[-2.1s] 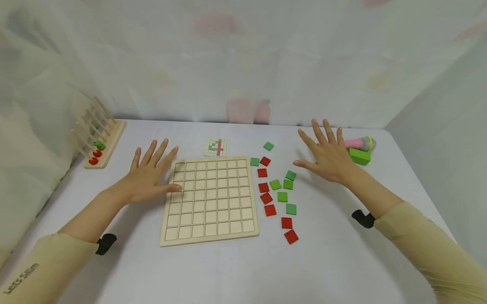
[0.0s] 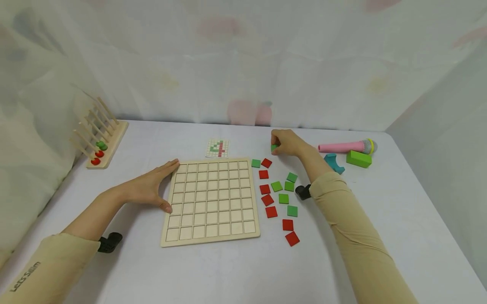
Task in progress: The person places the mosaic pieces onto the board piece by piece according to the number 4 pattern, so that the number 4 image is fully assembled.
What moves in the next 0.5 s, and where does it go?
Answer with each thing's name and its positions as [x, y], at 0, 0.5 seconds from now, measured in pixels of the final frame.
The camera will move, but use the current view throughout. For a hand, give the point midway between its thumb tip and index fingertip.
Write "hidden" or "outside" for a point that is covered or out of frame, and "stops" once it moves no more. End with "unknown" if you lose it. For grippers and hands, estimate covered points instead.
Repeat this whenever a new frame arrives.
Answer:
green square mosaic tile: [274, 149] [262, 142]
right hand: [269, 149] [256, 142]

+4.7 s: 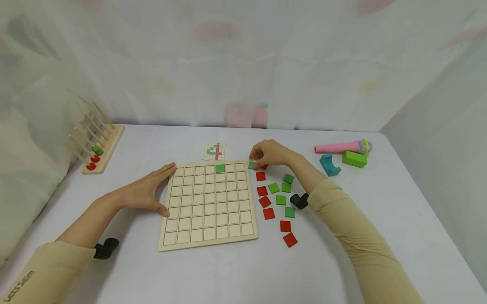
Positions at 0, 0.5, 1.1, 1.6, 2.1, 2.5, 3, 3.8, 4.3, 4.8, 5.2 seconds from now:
green square mosaic tile: [252, 165] [252, 165] [253, 165] [254, 164] [249, 161] [240, 158] [224, 163] [210, 172] [210, 176] stops
right hand: [247, 164] [247, 166] [247, 165] [248, 165] [244, 159] [233, 158] [218, 161] [203, 169] [202, 174] stops

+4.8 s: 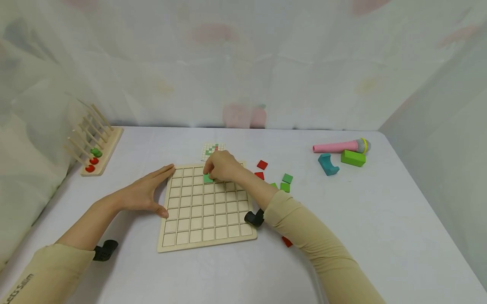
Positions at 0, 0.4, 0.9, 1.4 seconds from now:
right hand: [200, 177] [201, 177] [201, 175] [219, 164]

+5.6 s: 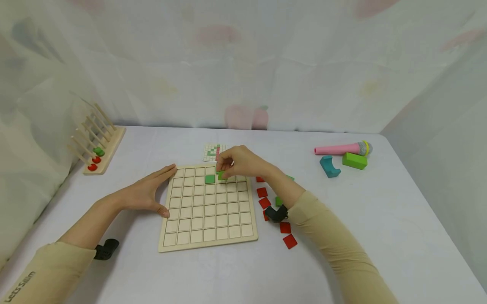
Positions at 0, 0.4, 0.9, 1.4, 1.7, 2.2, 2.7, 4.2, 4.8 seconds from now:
lime green square mosaic tile: [221, 176] [205, 180] [197, 185] [198, 190] stops
right hand: [214, 177] [198, 181] [188, 184] [189, 188] [189, 188] [190, 189] [190, 189] [267, 173] [280, 190]

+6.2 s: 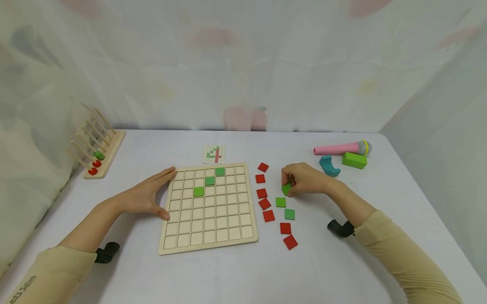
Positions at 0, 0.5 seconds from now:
lime green square mosaic tile: [286, 189] [276, 185]
right hand: [281, 192] [270, 186]

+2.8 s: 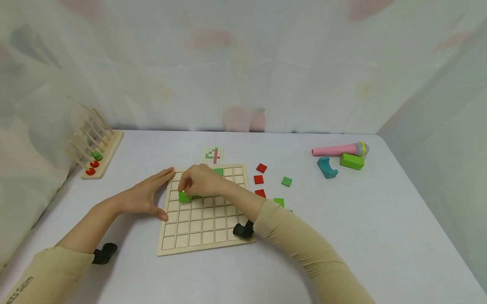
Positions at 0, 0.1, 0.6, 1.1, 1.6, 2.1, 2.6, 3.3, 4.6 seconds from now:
right hand: [177, 194] [178, 196] [177, 200] [178, 201] [178, 196] [212, 173] [257, 161] [278, 178] [282, 185]

